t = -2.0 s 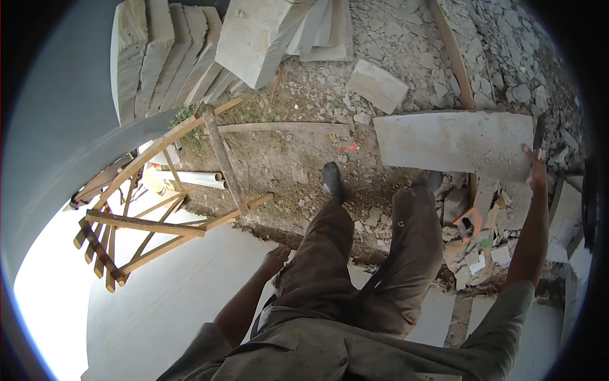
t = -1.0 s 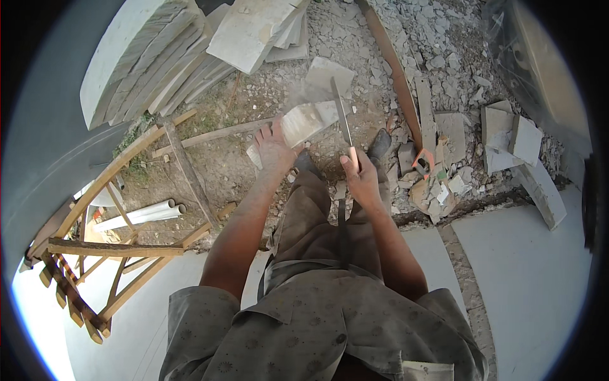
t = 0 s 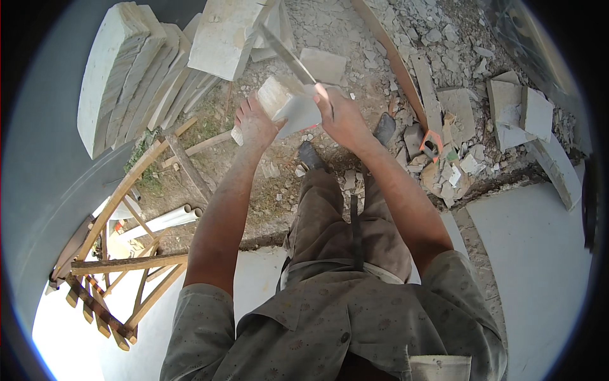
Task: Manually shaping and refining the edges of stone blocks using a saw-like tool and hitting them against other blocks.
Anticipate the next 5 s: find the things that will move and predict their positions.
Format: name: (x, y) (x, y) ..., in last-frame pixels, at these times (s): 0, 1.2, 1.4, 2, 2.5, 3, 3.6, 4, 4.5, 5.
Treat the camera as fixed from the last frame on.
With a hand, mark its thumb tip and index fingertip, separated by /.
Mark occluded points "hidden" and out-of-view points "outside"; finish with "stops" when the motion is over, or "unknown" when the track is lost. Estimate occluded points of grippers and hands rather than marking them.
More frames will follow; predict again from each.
cleaver with pinkish handle: (290, 59) (309, 43) (287, 68) (292, 47) (280, 46) (299, 72) (314, 58) (306, 68) (279, 73) (282, 72)
left hand: (283, 122)/(253, 93) (283, 124)/(251, 99) (283, 125)/(251, 99) (285, 132)/(255, 106) (286, 131)/(255, 106) (286, 133)/(256, 106) (286, 131)/(255, 105) (285, 128)/(252, 103) (279, 114)/(245, 91) (280, 115)/(245, 93)
right hand: (316, 95)/(320, 91) (315, 95)/(320, 100) (314, 98)/(319, 100) (310, 102)/(316, 100) (308, 102)/(315, 100) (315, 114)/(321, 111) (330, 100)/(332, 94) (334, 109)/(333, 103) (318, 100)/(322, 96) (316, 95)/(320, 90)

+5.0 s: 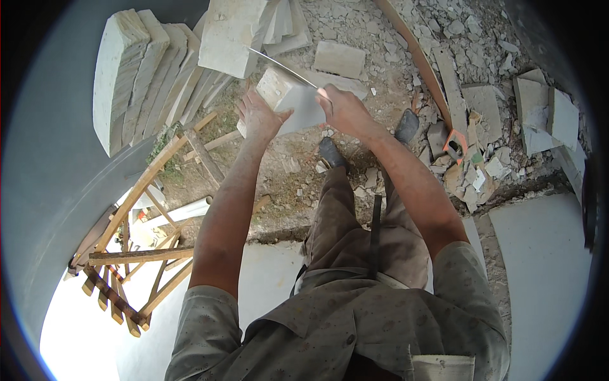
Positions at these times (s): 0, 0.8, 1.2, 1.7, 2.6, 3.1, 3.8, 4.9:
long pale stone block: (295, 99) (299, 104) (296, 109) (313, 107) (307, 110) (284, 115) (331, 151) (330, 95)
cleaver with pinkish handle: (287, 70) (314, 55) (310, 49) (304, 97) (334, 91) (344, 90) hidden (406, 50)
left hand: (291, 114)/(254, 91) (293, 119)/(257, 97) (294, 128)/(258, 105) (298, 136)/(260, 112) (280, 140)/(243, 117) (256, 140)/(223, 123) (324, 199)/(317, 173) (299, 179)/(286, 143)
right hand: (324, 94)/(330, 88) (336, 96)/(342, 88) (326, 97)/(333, 92) (340, 126)/(345, 125) (366, 118)/(368, 117) (362, 112)/(366, 114) (367, 120)/(363, 129) (365, 114)/(379, 94)

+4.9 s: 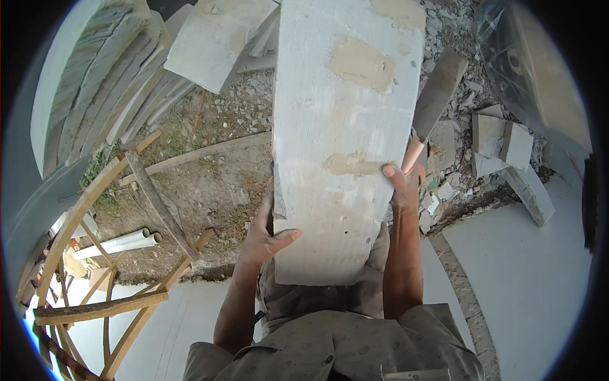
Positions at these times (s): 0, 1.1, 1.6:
long pale stone block: (343, 133) (303, 132) (323, 132)
cleaver with pinkish handle: (435, 103) (376, 93) (406, 117)
left hand: (300, 229)/(274, 182) (315, 165)/(281, 98) (321, 148)/(307, 104)
right hand: (387, 161)/(389, 138) (348, 121)/(343, 121) (387, 192)/(387, 177)

